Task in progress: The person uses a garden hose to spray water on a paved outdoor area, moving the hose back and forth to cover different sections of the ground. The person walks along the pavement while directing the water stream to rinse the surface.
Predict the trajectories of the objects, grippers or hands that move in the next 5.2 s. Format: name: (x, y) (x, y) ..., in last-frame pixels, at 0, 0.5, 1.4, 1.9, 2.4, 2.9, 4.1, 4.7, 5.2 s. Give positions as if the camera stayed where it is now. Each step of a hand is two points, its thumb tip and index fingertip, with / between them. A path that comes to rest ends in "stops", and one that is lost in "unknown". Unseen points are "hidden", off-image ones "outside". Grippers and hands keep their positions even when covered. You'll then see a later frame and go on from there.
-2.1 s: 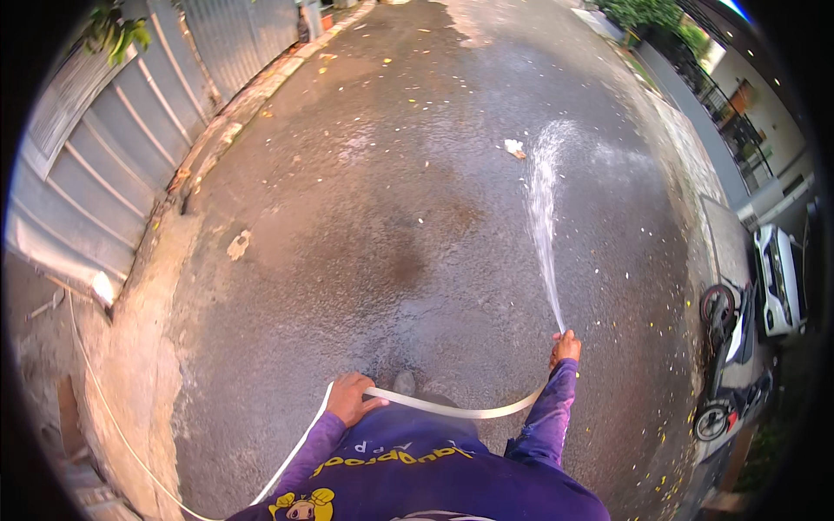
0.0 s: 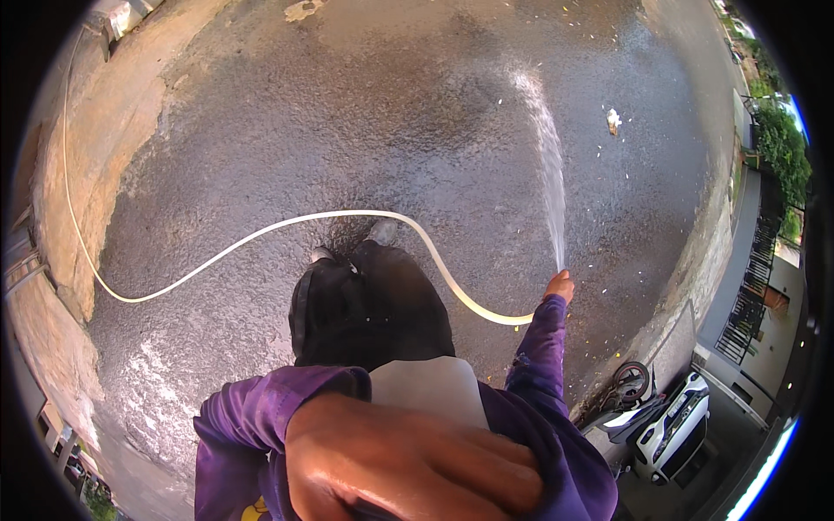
white garden hose: (352, 212) (373, 224) (343, 229) (360, 246) (329, 274) (303, 291) (97, 342) (34, 237) hidden
left hand: outside/(531, 512) outside outside outside (349, 482)/(370, 471) (242, 355)/(243, 355) (225, 312)/(234, 291) (59, 314)/(72, 285) unknown
right hand: (559, 269)/(558, 276) (551, 282)/(548, 287) (515, 307)/(512, 309) (493, 359)/(490, 360) (454, 389)/(454, 386) (434, 410)/(435, 406) (372, 296)/(385, 299) (343, 219)/(354, 224) (311, 161)/(317, 171)

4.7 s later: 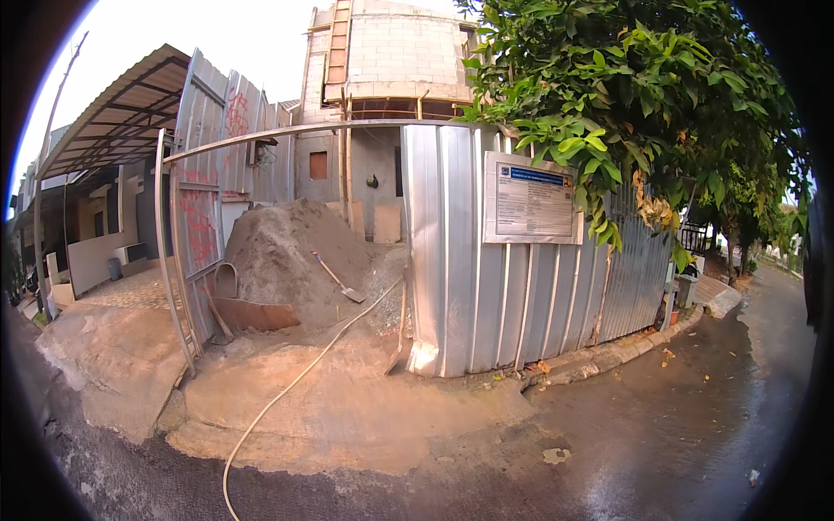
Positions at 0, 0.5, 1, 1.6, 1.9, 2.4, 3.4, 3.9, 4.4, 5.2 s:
white garden hose: (284, 392) (325, 363) (336, 355) (313, 357) (316, 362) (310, 365) (335, 357) outside outside outside
left hand: outside (451, 452)/(460, 448) (352, 445)/(351, 444) (486, 381)/(508, 382) (465, 384)/(487, 378) (446, 387)/(468, 377) (448, 418)/(467, 418) (441, 406)/(452, 430) (457, 424)/(482, 469) (467, 429)/(511, 474)

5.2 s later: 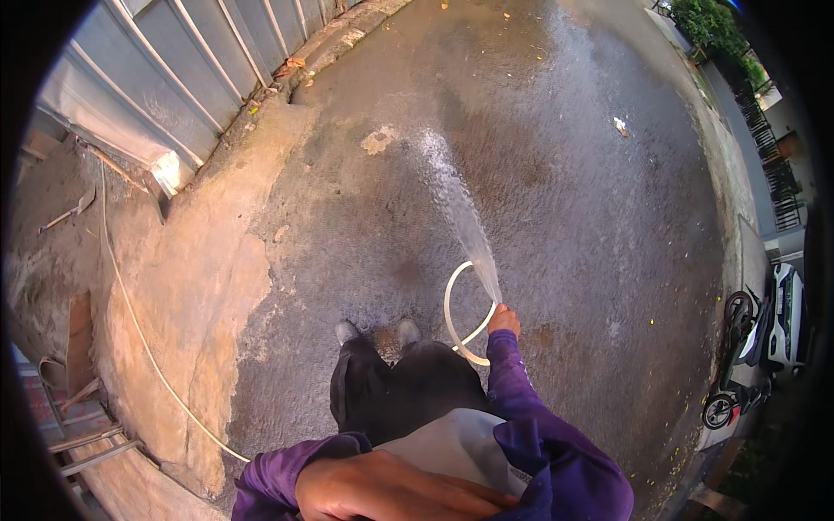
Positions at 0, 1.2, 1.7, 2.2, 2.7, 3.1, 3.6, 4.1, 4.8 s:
white garden hose: (450, 319) (435, 296) (488, 287) (426, 292) (417, 301) (413, 300) (398, 286) (390, 304) (364, 298)
left hand: outside (391, 403)/(433, 412) (441, 324)/(437, 313) (339, 338)/(342, 335) (324, 418)/(329, 417) (328, 402)/(332, 401) (302, 383)/(305, 382) (262, 376)/(266, 377) (255, 357)/(259, 358)
right hand: (502, 305)/(500, 314) (478, 286)/(478, 292) (438, 247)/(436, 262) (465, 291)/(478, 299) (451, 288)/(463, 292) (445, 276)/(459, 282) (453, 249)/(453, 250) (444, 284)/(448, 284) (401, 264)/(403, 268)

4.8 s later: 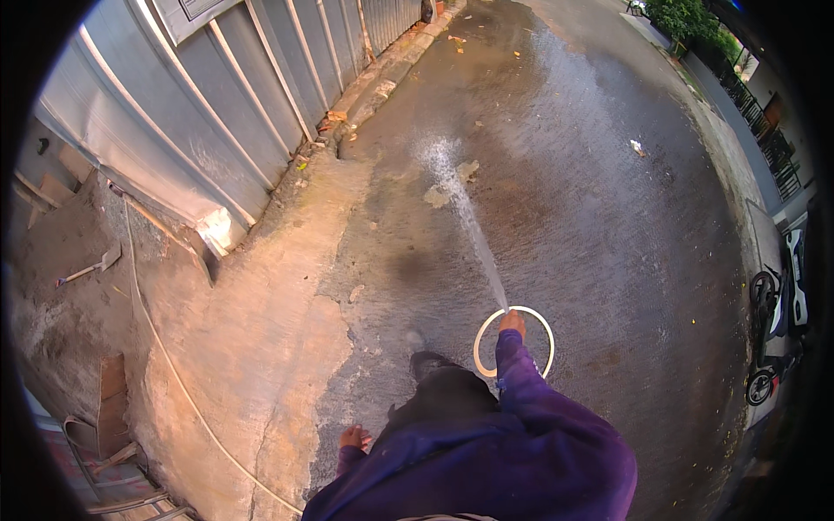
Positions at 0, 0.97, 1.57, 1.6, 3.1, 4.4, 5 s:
white garden hose: (477, 349) (528, 314) (466, 327) (465, 326) (579, 307) (651, 273) (676, 270)
left hand: (358, 424)/(361, 424) (323, 386)/(324, 385) (311, 348)/(314, 350) (312, 348)/(315, 350) (570, 273)/(566, 259) (638, 253)/(621, 255) (670, 245)/(658, 241)
right hand: (510, 313)/(509, 317) (486, 279)/(477, 292) (547, 341)/(546, 354) (550, 342)/(549, 355) (662, 272)/(652, 280) (691, 279)/(684, 279) (708, 282)/(701, 283)

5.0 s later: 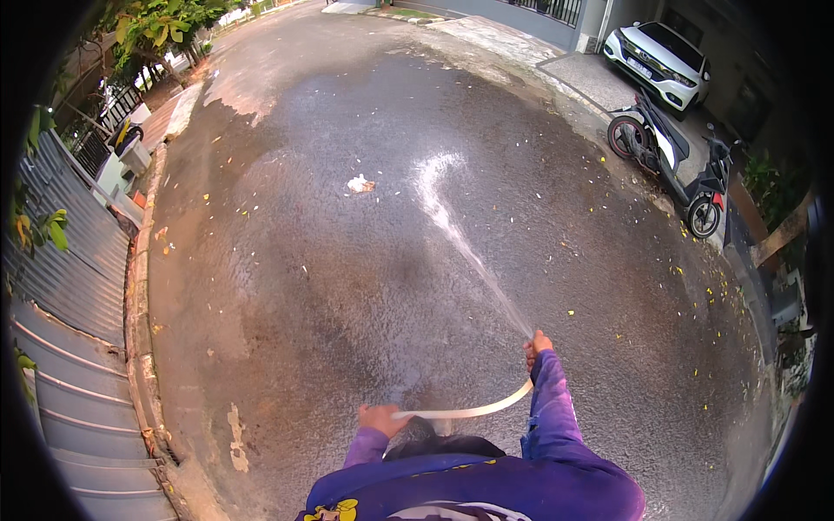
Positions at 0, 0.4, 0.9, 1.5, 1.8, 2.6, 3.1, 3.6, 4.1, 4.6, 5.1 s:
white garden hose: (456, 414) (453, 369) (440, 322) (424, 266) (416, 243) (412, 235) (415, 237) (407, 241) (400, 223) (393, 220) (415, 216)
left hand: (413, 418)/(397, 418) (400, 377)/(376, 383) (394, 317)/(373, 329) (378, 257)/(357, 269) (375, 236)/(353, 249) (377, 217)/(355, 233) (376, 221)/(354, 233) (372, 226)/(351, 239) (365, 224)/(347, 244) (358, 217)/(343, 240) (383, 205)/(370, 229)
right hand: (538, 330)/(525, 346) (550, 304)/(530, 312) (546, 268)/(530, 272) (519, 212)/(506, 218) (502, 192)/(489, 198) (498, 218)/(486, 220) (503, 233)/(493, 232) (486, 213)/(474, 219) (449, 170)/(441, 177) (438, 169)/(431, 176) (437, 162)/(436, 173)

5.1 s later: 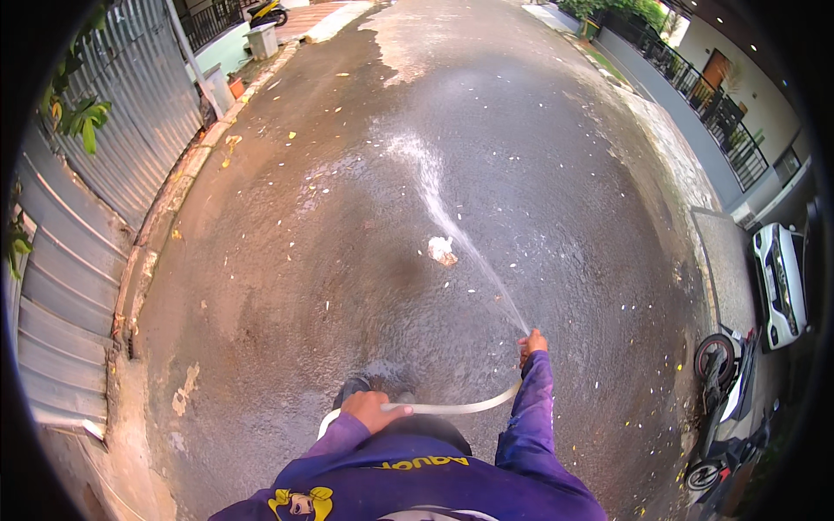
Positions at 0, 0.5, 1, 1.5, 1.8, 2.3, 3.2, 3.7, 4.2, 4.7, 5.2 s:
white garden hose: (450, 409) (432, 379) (427, 330) (425, 301) (442, 312) (434, 320) (456, 364) (463, 425) (463, 448) (478, 477) (476, 502)
left hand: (412, 411)/(384, 412) (393, 379)/(370, 388) (392, 327)/(375, 336) (396, 293)/(380, 303) (413, 293)/(395, 307) (412, 304)/(395, 318) (434, 360)/(414, 368) (443, 436)/(422, 437) (445, 459)/(423, 459) (476, 494)/(454, 497) outside
right hand: (533, 332)/(522, 342) (505, 290)/(495, 303) (513, 250)/(504, 262) (501, 220)/(494, 231) (487, 245)/(489, 249) (475, 248)/(475, 260) (523, 280)/(521, 288) (533, 330)/(528, 342) (530, 360)/(524, 375) (536, 387)/(529, 402) (520, 399)/(513, 414)

